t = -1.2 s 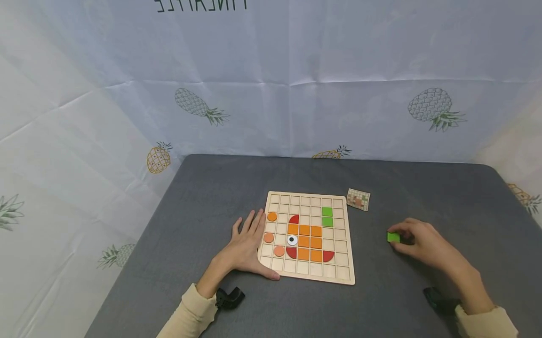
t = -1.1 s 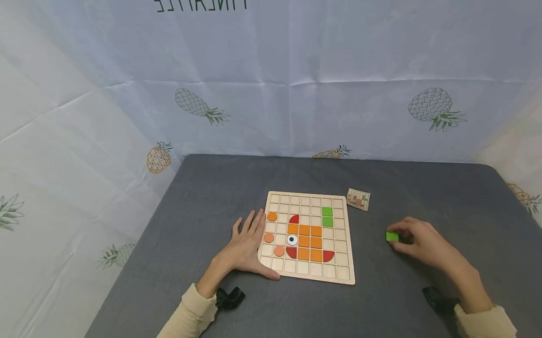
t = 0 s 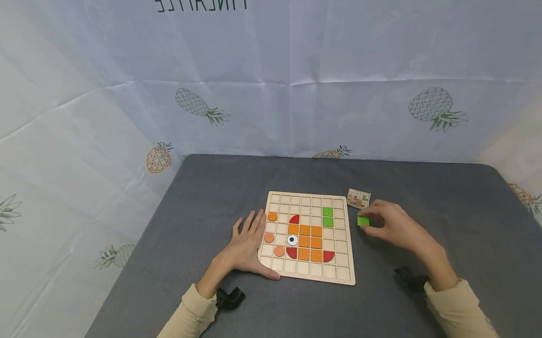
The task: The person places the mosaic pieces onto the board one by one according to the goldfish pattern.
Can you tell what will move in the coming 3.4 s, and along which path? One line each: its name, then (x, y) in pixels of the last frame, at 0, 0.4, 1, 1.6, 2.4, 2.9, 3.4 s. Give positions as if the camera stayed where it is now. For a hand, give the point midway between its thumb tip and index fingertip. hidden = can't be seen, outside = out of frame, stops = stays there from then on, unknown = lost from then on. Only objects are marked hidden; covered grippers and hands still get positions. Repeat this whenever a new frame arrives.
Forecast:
green square mosaic piece: (363, 222) (353, 221) (342, 222) stops
right hand: (360, 227) (351, 226) (338, 226) stops

